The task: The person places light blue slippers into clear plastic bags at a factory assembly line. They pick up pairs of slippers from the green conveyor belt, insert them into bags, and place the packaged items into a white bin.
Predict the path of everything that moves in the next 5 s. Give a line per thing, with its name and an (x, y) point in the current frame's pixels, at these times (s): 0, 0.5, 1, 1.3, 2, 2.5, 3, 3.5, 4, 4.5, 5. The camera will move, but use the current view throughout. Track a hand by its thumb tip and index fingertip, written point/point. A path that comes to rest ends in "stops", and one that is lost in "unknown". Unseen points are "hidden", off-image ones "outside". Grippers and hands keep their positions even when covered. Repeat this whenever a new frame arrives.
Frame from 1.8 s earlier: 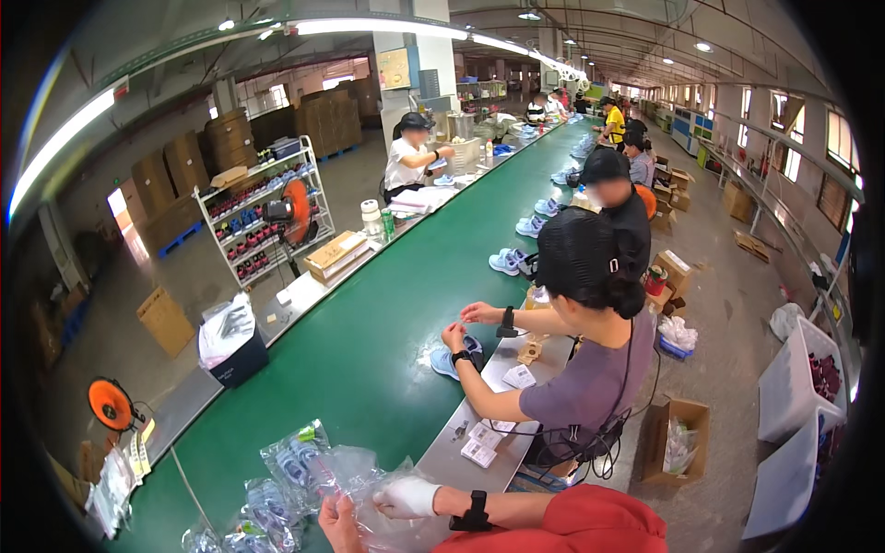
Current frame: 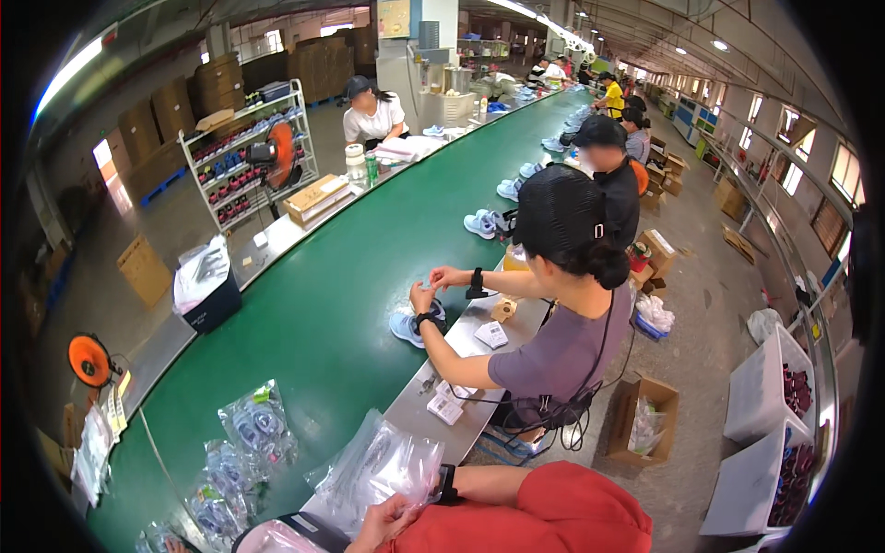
clear plastic bag: (380, 473) (375, 470) (359, 468) (331, 454) (331, 432) (318, 402) (355, 410) (352, 415) (302, 398) (283, 430) (283, 430)
pair of light blue slippers: (411, 324) (411, 324) (411, 324) (411, 324) (400, 316) (345, 377) (343, 423) (348, 422) (288, 379) (274, 419) (274, 419)
clear plastic bag: hidden hidden hidden hidden hidden hidden hidden hidden hidden (374, 439) (315, 447)
left hand: (413, 510)/(413, 508) (416, 509)/(414, 504) (349, 481)/(352, 481) (296, 445)/(301, 452) (301, 411)/(304, 415) (309, 387)/(314, 389) (388, 389)/(386, 392) (403, 417)/(401, 418) (348, 413)/(347, 415) (360, 409)/(364, 402) (306, 432)/(314, 427)

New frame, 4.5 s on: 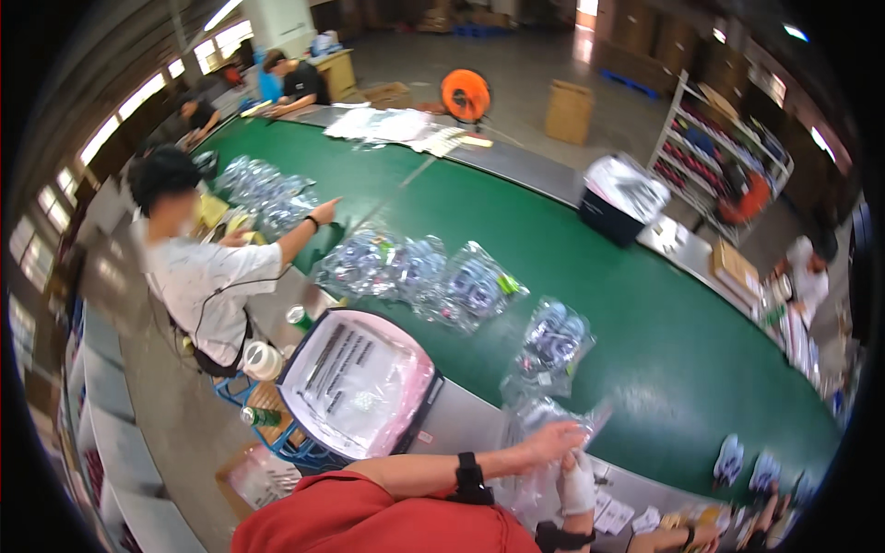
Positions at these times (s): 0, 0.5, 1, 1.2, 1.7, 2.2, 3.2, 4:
clear plastic bag: (546, 449) (530, 396) (519, 435) (528, 427) (538, 429) (531, 441) (528, 439) (517, 451)
left hand: (581, 433)/(585, 430) (548, 386)/(553, 391) (548, 520)/(539, 518) (544, 535)/(542, 530) (553, 508)/(558, 506) (542, 474)/(543, 472) (512, 445)/(516, 442) (494, 458)/(502, 453)
right hand: (567, 453)/(556, 452) (576, 445)/(585, 440) (498, 443)/(512, 424) (499, 445)/(511, 430) (508, 448)/(516, 439) (507, 451)/(512, 448) unknown

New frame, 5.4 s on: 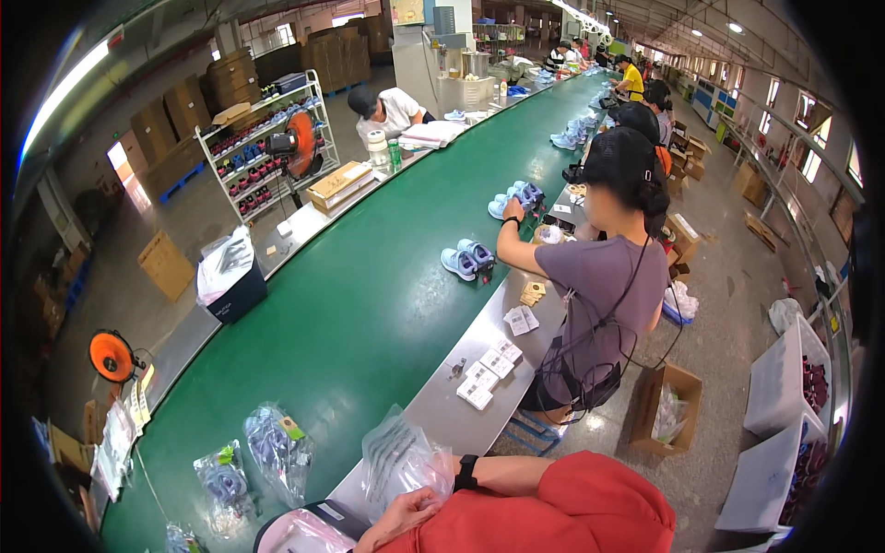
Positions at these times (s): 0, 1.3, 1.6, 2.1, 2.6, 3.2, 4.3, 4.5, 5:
clear plastic bag: (407, 466) (358, 462) (346, 441) (349, 370) (326, 370) (310, 399) (291, 383) stops
pair of light blue slippers: (467, 260) (467, 260) (467, 260) (434, 284) (406, 307) (313, 406) (288, 363) (286, 381) (286, 381)
clear plastic bag: hidden hidden hidden hidden hidden hidden hidden (320, 433) (342, 412)
left hand: (440, 505)/(439, 504) (325, 459)/(329, 461) (316, 457)/(317, 455) (331, 431)/(334, 435) (314, 430)/(317, 433) (373, 402)/(373, 406) (323, 411)/(317, 412) (303, 420)/(305, 418) (282, 409)/(282, 407)

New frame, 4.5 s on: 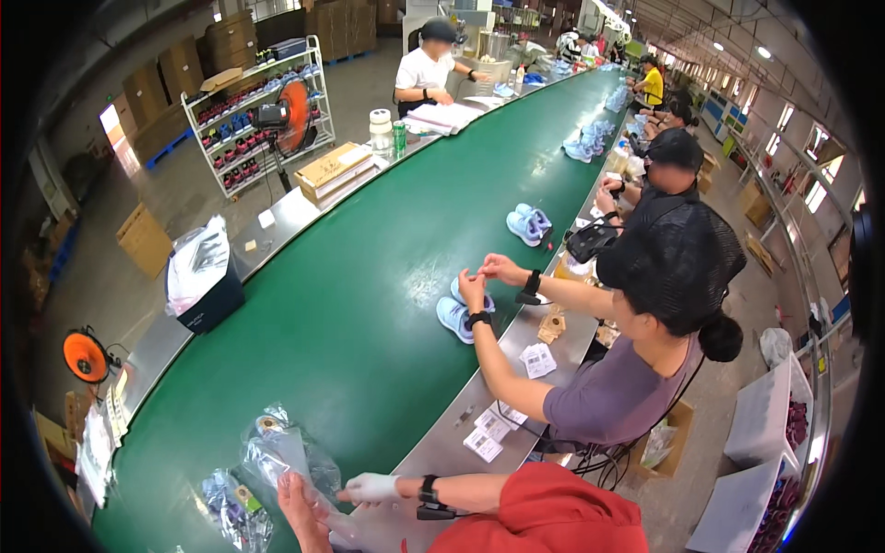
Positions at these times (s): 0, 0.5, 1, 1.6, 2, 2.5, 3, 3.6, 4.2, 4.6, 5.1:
clear plastic bag: (315, 491) (342, 473) (372, 459) (348, 474) (348, 485) (353, 475) (350, 471) (344, 485) (345, 495) (380, 484) (289, 448)
pair of light blue slippers: (460, 312) (460, 312) (460, 312) (460, 312) (460, 312) (448, 331) (402, 370) (386, 539) (370, 538) (377, 511) (310, 491)
left hand: (296, 477)/(297, 474) (272, 473)/(270, 466) (432, 489)/(429, 489) (329, 491)/(330, 493) (299, 491)/(300, 497) (312, 474)/(310, 477) (301, 474)/(296, 463) (339, 458)/(342, 465) (329, 482)/(334, 495) (398, 513)/(397, 510) (309, 486)/(301, 476)
right hand: (341, 498)/(349, 502) (373, 441)/(376, 438) (367, 475)/(355, 465) (375, 497)/(373, 491) (396, 403)/(393, 402) (448, 364)/(449, 350) (412, 371)/(403, 378) (398, 529)/(395, 522) (387, 521)/(380, 514) (375, 504)/(372, 503) (301, 465)/(299, 456)

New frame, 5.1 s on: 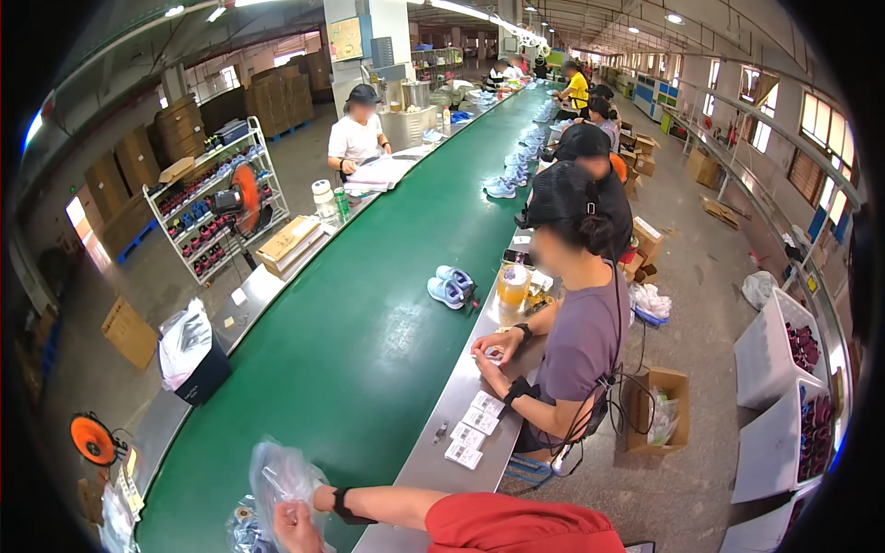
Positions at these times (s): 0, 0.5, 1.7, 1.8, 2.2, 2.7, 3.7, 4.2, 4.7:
clear plastic bag: (288, 487) (297, 511) stops
pair of light blue slippers: (286, 484) (288, 514) stops
clear plastic bag: hidden (312, 523) (333, 515) (344, 505) (368, 506) (344, 519) (359, 441) (343, 451) (346, 501)
pair of light blue slippers: (451, 288) (451, 288) (451, 288) (451, 288) (451, 288) (451, 288) (431, 313) (375, 333) (355, 491)
left hand: (305, 508)/(297, 502) (308, 520)/(301, 511) (315, 508)/(317, 508) (348, 509)/(351, 512) (406, 548)/(406, 550) (307, 519)/(309, 525) (352, 487)/(349, 489) (318, 485)/(317, 488) (340, 498)/(339, 499)
right hand: (306, 507)/(302, 500) (352, 535)/(346, 531) (367, 507)/(362, 494) (361, 526)/(355, 517) (394, 506)/(392, 502) (360, 512)/(358, 518) (447, 346)/(446, 327) (386, 355)/(394, 351) (387, 527)/(388, 513)

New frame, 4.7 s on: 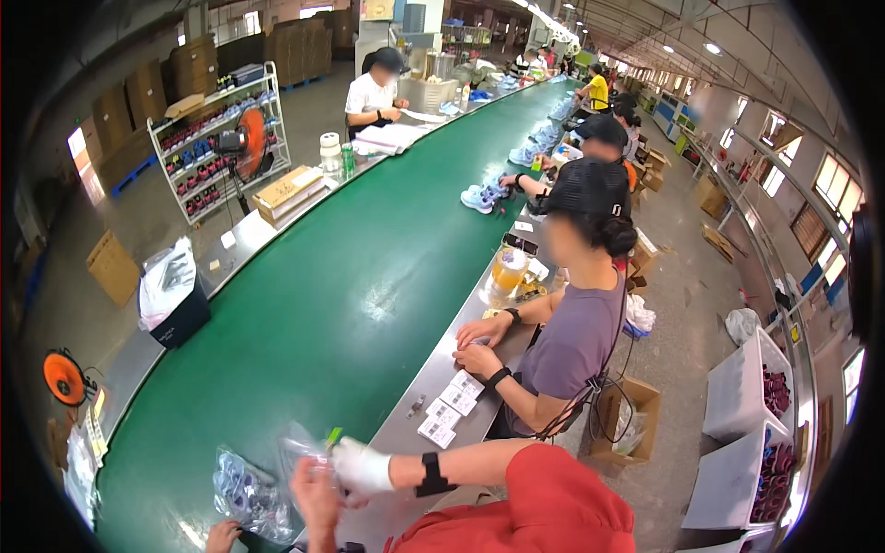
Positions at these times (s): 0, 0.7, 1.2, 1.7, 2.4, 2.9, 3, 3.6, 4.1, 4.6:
clear plastic bag: (318, 473) (344, 505) (258, 470) (256, 473) (256, 473) (256, 473) (256, 473) (256, 473) (256, 473) hidden
pair of light blue slippers: (329, 463) (332, 484) (250, 460) (252, 469) (252, 469) (252, 469) (252, 469) (252, 469) (252, 469) hidden
clear plastic bag: hidden hidden hidden (335, 518) (307, 471) (338, 468) (323, 445) (334, 500) (334, 500) (347, 509)
left hand: (307, 465)/(306, 467) (382, 497)/(378, 497) (316, 483)/(310, 485) (285, 478)/(284, 478) (304, 472)/(310, 480) (365, 510)/(366, 511) (328, 494)/(328, 499) (305, 494)/(305, 499) (305, 497)/(301, 503) (305, 503)/(303, 509)
right hand: (353, 501)/(355, 486) (333, 476)/(328, 464) (273, 488)/(273, 481) (307, 488)/(308, 493) (329, 490)/(326, 484) (350, 468)/(350, 463) (348, 475)/(348, 469) (349, 501)/(345, 496) (353, 511)/(352, 506) (346, 509)/(344, 503)

